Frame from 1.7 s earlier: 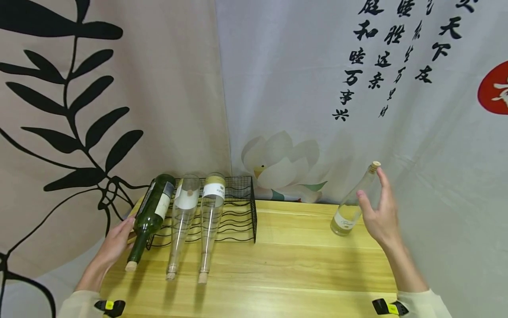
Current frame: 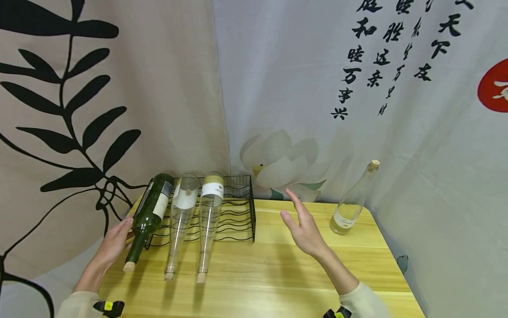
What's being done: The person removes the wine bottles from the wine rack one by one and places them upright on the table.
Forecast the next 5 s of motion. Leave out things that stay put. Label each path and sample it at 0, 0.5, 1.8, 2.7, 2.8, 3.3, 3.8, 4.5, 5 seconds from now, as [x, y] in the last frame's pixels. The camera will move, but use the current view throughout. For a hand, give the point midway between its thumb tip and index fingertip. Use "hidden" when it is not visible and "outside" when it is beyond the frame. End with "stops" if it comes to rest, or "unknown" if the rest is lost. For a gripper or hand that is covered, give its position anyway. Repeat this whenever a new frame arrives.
left hand: [129, 216] [129, 216] [129, 215] [129, 215] [129, 215] [129, 214] [126, 208] [146, 202] [173, 212]
right hand: [279, 200] [261, 203] [251, 207] stops

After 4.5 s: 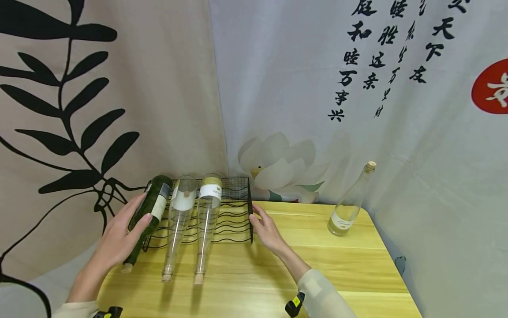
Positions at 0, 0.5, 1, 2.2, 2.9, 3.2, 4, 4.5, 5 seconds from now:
left hand: [144, 203] [170, 213] [189, 228] [199, 257] [204, 263] [204, 262] [211, 268] [213, 265] [207, 253]

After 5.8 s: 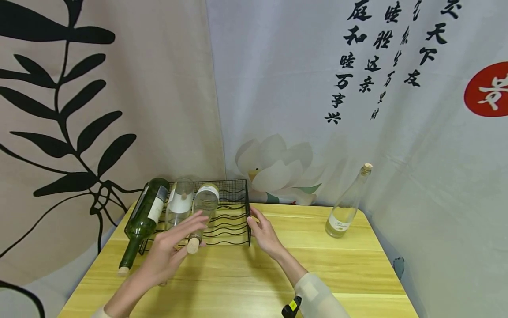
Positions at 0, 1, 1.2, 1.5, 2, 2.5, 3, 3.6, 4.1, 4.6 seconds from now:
clear glass wine bottle with cork and white label: [203, 208] [199, 198] [199, 196] [198, 194] [199, 193] [196, 191] [194, 206] [205, 241] [212, 262] [219, 272]
left hand: [200, 233] [191, 207] [191, 205] [189, 199] [189, 193] [185, 192] [181, 199] [196, 222] [211, 234] [219, 238]

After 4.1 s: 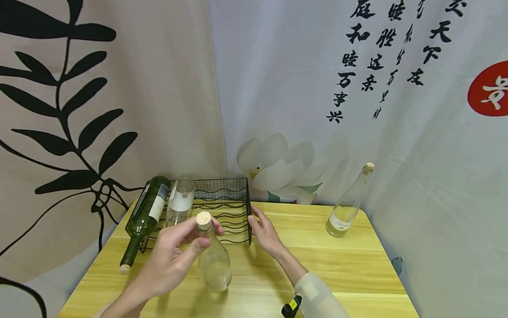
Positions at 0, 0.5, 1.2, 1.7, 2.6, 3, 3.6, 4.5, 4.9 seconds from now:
clear glass wine bottle with cork and white label: [214, 261] [220, 272] [223, 275] stops
left hand: [212, 233] [220, 237] [225, 240] [226, 242] [226, 241] [225, 240] [209, 231] [169, 210] [153, 206]

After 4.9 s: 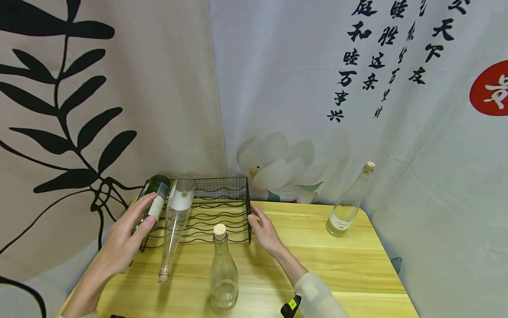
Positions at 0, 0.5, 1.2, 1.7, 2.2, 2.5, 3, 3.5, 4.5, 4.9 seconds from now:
left hand: [152, 205] [136, 202] [118, 209] [119, 214] [121, 217] [123, 218] [124, 218] stops

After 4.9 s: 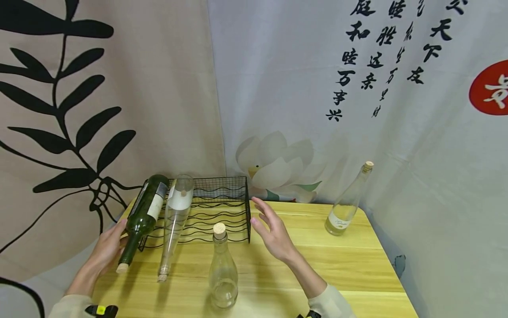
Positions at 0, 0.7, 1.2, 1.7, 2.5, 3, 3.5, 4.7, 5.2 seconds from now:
clear glass wine bottle with cork and white label: [223, 273] [223, 273] [223, 273] [223, 272] [222, 272] [222, 272] [228, 272] [261, 251] [274, 241]
right hand: [247, 208] [222, 234] [211, 242] [210, 244] [210, 244] [210, 243] [219, 237] [258, 216] [271, 206]

